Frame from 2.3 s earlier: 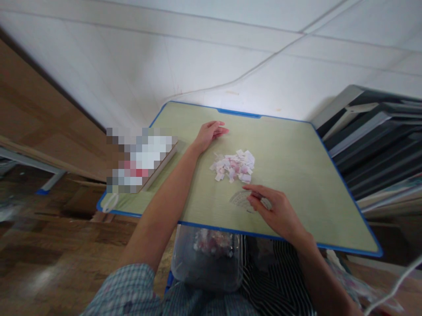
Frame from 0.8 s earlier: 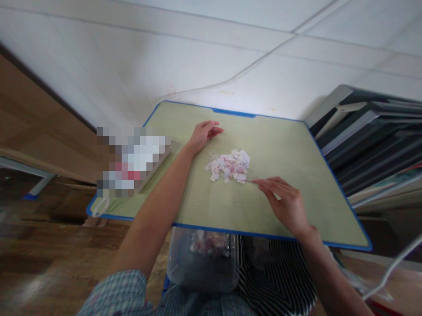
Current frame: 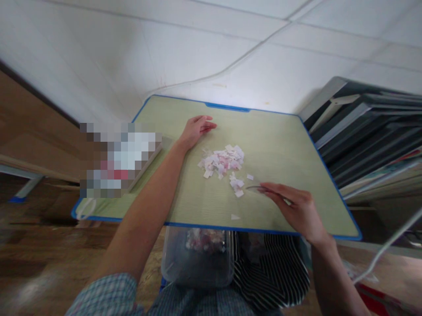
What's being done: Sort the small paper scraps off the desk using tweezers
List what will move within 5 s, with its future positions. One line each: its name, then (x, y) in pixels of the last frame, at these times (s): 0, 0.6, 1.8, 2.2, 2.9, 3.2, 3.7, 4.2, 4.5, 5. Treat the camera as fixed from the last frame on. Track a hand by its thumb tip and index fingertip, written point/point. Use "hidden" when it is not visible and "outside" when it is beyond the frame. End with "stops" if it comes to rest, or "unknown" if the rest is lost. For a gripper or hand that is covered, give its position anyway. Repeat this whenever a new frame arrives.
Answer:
metal tweezers: (267, 191) (267, 190) (272, 195) (276, 199) (281, 206) (285, 218) (294, 236) (264, 220) (259, 206) (276, 227)
white squarish paper scrap: (239, 192) (239, 192) (247, 197) (254, 198) (259, 206) (263, 217) (267, 234) hidden hidden hidden
white triangular paper scrap: (235, 217) (235, 217) (235, 217) (235, 217) (235, 217) (235, 217) (235, 217) (235, 217) (235, 217) (252, 226)
right hand: (266, 191)/(256, 184) (266, 192)/(256, 185) (272, 198)/(262, 192) (275, 201)/(265, 195) (283, 208)/(271, 202) (288, 219)/(273, 215) (296, 238)/(281, 235) (265, 220)/(255, 219) (262, 207)/(251, 204) (276, 228)/(264, 226)

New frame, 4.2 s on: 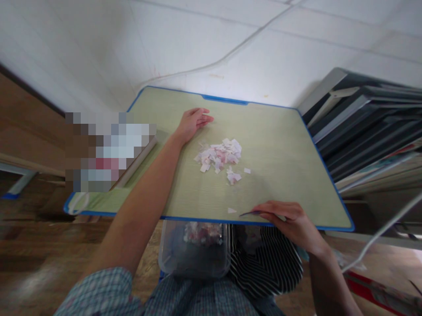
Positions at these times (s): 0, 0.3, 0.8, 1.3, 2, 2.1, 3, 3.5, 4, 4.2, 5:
metal tweezers: (260, 213) (256, 200) (272, 220) (285, 196) (269, 193) (273, 199) (288, 228) (285, 217) (243, 206) (254, 193) (259, 183)
white triangular paper scrap: (231, 210) (231, 210) (249, 219) hidden hidden hidden hidden hidden hidden hidden hidden
small white rectangular paper scrap: (247, 170) (247, 170) (247, 170) (247, 170) (250, 190) (252, 195) (266, 224) hidden hidden hidden hidden
right hand: (261, 213)/(251, 212) (258, 201)/(248, 198) (271, 221)/(260, 219) (288, 199)/(280, 193) (269, 193)/(256, 190) (273, 200)/(259, 196) (294, 234)/(279, 230) (291, 218)/(281, 217) (246, 206)/(231, 206) (256, 195)/(245, 192) (261, 185)/(251, 182)

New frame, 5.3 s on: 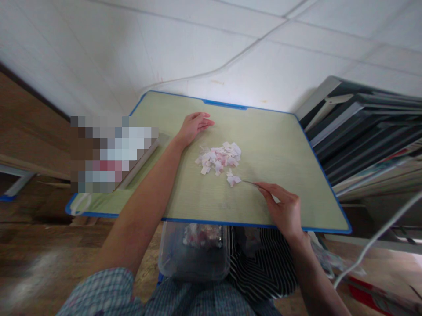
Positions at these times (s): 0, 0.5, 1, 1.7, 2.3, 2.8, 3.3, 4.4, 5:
metal tweezers: (259, 187) (266, 195) (252, 187) (260, 190) (273, 197) (259, 196) (261, 196) (282, 204) (292, 236)
white paper scrap: hidden hidden hidden (237, 192) (256, 204) (256, 204) (256, 204) (263, 211) hidden
white paper scrap: hidden hidden hidden hidden (236, 195) (236, 195) (238, 194) (259, 204) hidden
right hand: (262, 189)/(252, 185) (266, 195)/(257, 192) (254, 188)/(244, 186) (258, 190)/(249, 187) (273, 199)/(264, 196) (259, 195)/(251, 190) (261, 197)/(253, 193) (279, 206)/(269, 203) (290, 237)/(278, 235)

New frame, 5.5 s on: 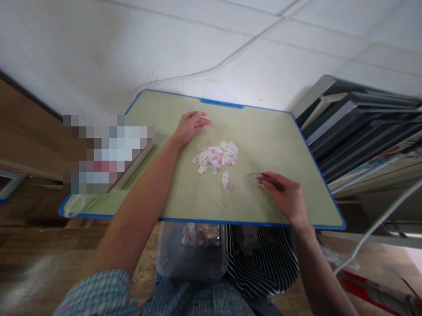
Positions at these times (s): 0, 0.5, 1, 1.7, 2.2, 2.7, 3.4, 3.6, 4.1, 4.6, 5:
metal tweezers: (266, 179) (250, 169) (245, 196) (248, 176) (253, 183) (259, 184) (249, 184) (248, 181) (251, 174) (256, 185) (268, 190)
white paper scrap: hidden hidden hidden (233, 179) (237, 187) (245, 188) (245, 188) (245, 188) (245, 188) (248, 191) (258, 200)
white paper scrap: hidden hidden hidden hidden (229, 185) (229, 185) (226, 187) (227, 187) (236, 182) (242, 189) (253, 198)
translucent pink scrap: (231, 188) (230, 193) (228, 198) stops
right hand: (262, 181)/(258, 174) (250, 169)/(242, 168) (246, 195)/(234, 196) (248, 176)/(240, 174) (252, 181)/(243, 181) (255, 184)/(246, 182) (247, 183)/(238, 182) (246, 182)/(237, 181) (249, 174)/(240, 172) (256, 185)/(247, 186) (268, 191)/(258, 191)

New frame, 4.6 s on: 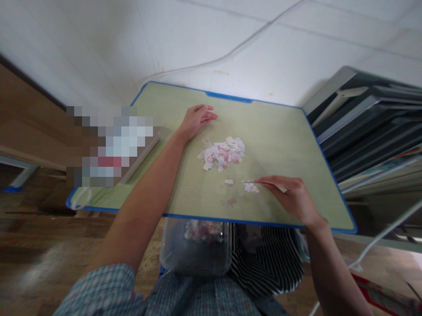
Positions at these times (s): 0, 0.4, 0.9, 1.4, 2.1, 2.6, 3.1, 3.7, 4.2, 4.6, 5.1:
metal tweezers: (263, 183) (276, 190) (284, 221) (298, 236) (249, 193) (217, 198) (215, 216) (225, 200) (213, 205) (216, 208) (228, 221)
white paper scrap: (255, 190) (265, 200) (275, 221) hidden hidden hidden hidden hidden hidden hidden hidden
white paper scrap: (249, 187) (259, 197) (268, 221) hidden hidden hidden hidden hidden hidden hidden hidden
translucent pink scrap: (232, 202) (232, 202) (232, 202) (232, 202) (233, 202) (207, 210) hidden hidden hidden hidden hidden
right hand: (263, 184)/(253, 185) (276, 191)/(265, 190) (290, 221)/(277, 218) (302, 238)/(288, 233) (248, 197)/(240, 187) (220, 199)/(208, 195) (212, 214)/(198, 214) (225, 202)/(214, 198) (211, 206)/(199, 204) (216, 210)/(205, 205) (225, 219)/(212, 220)

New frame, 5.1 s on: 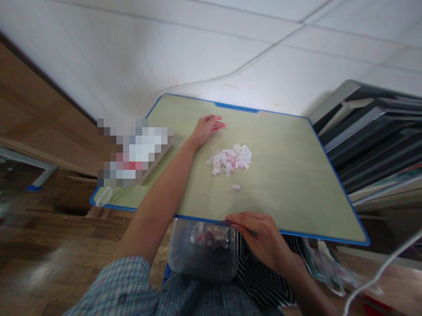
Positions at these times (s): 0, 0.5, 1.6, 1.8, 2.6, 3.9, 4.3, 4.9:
metal tweezers: (236, 224) (221, 236) (221, 236) (226, 235) (256, 191) (307, 234) (305, 232) (258, 204)
small white rectangular paper scrap: (236, 187) (236, 187) (236, 187) (236, 187) (236, 191) (277, 227) hidden hidden
right hand: (233, 222)/(221, 223) (230, 237)/(212, 238) (230, 245)/(216, 238) (232, 247)/(217, 239) (258, 194)/(249, 189) (309, 238)/(294, 233) (306, 233)/(290, 229) (261, 204)/(246, 201)

